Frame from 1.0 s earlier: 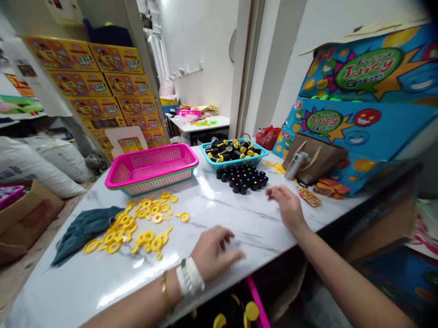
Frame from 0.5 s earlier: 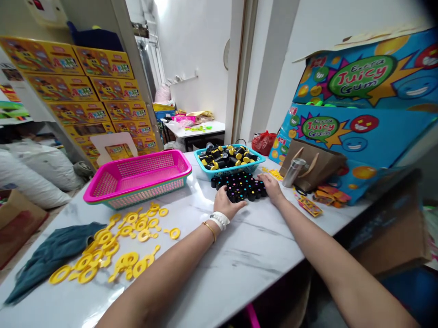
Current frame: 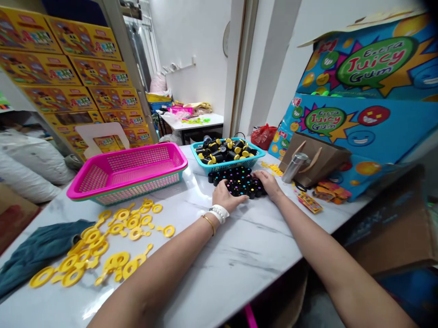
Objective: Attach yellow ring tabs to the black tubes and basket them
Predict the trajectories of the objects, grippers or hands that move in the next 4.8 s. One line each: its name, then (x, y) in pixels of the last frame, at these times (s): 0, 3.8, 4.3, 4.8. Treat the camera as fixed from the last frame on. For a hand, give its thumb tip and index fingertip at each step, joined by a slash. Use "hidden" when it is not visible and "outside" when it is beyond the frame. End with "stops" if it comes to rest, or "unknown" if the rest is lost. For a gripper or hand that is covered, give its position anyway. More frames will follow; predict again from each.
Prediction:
bunch of black tubes: (242, 184) (233, 210) (234, 217) (223, 230)
left hand: (247, 197)/(228, 181) (210, 185)/(218, 191) unknown
right hand: (256, 171)/(253, 175) (236, 179)/(229, 189) (231, 184)/(225, 192) (215, 194)/(210, 202)

